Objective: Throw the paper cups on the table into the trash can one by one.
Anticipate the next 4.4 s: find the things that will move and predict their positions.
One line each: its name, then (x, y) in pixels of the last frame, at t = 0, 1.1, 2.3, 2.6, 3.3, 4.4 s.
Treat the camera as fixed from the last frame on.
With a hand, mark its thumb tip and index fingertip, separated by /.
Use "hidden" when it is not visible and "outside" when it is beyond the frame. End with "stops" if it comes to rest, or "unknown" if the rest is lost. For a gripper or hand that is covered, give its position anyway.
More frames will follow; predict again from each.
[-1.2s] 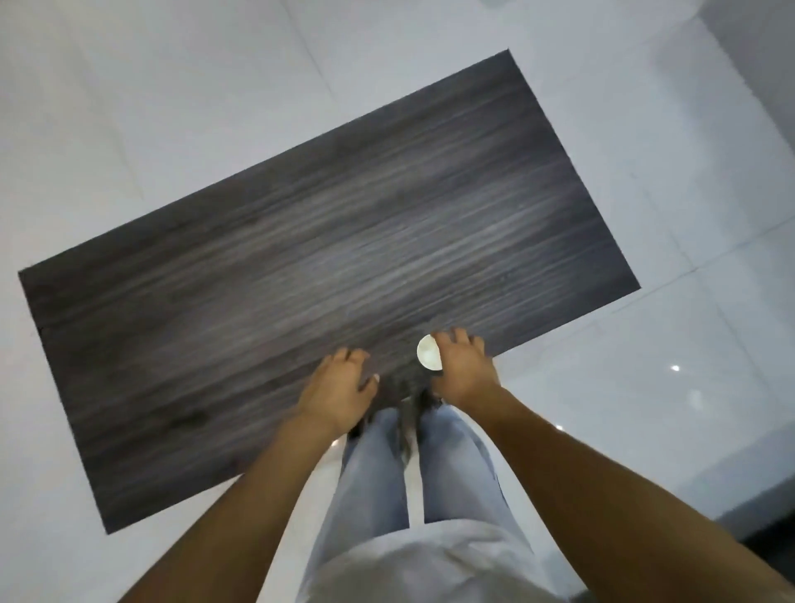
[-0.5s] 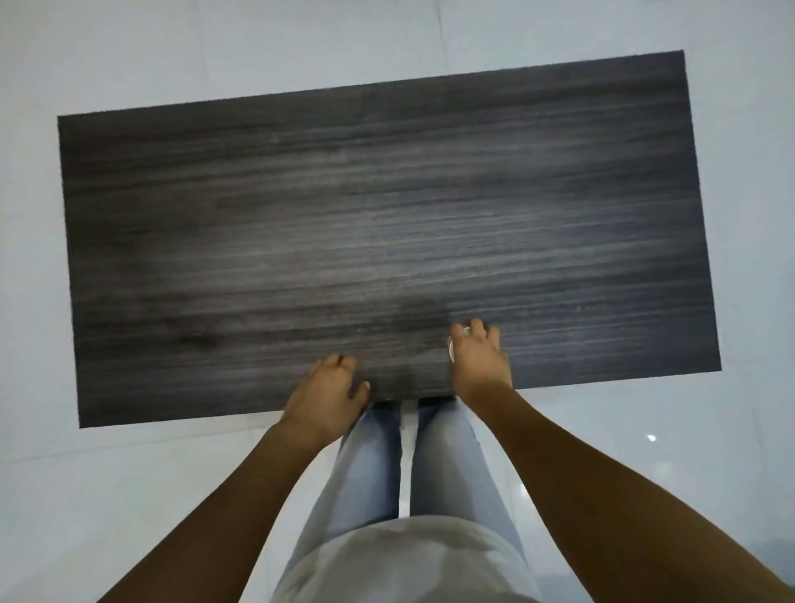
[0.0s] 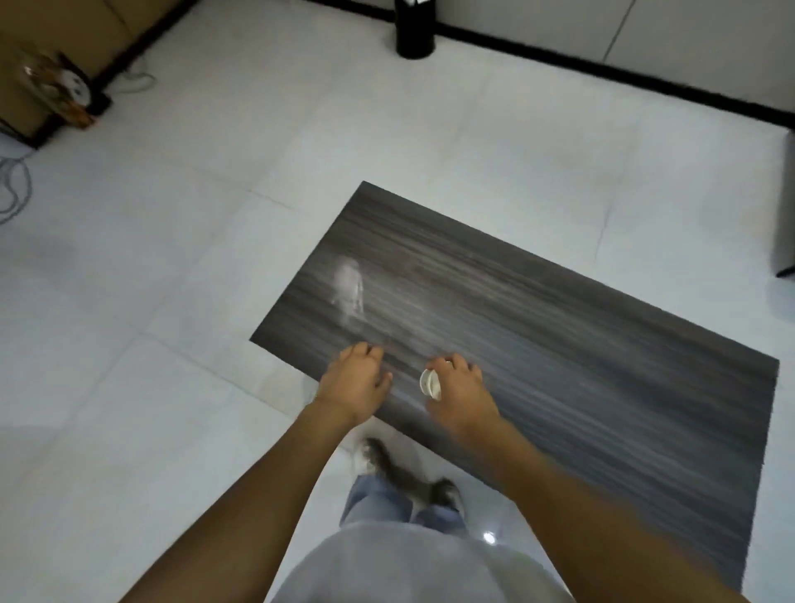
white paper cup: (434, 383) (83, 188) outside outside outside outside
left hand: (391, 368)/(384, 348) (44, 195)/(51, 189) outside outside outside outside
right hand: (431, 399)/(429, 365) (78, 198)/(83, 175) outside outside outside outside

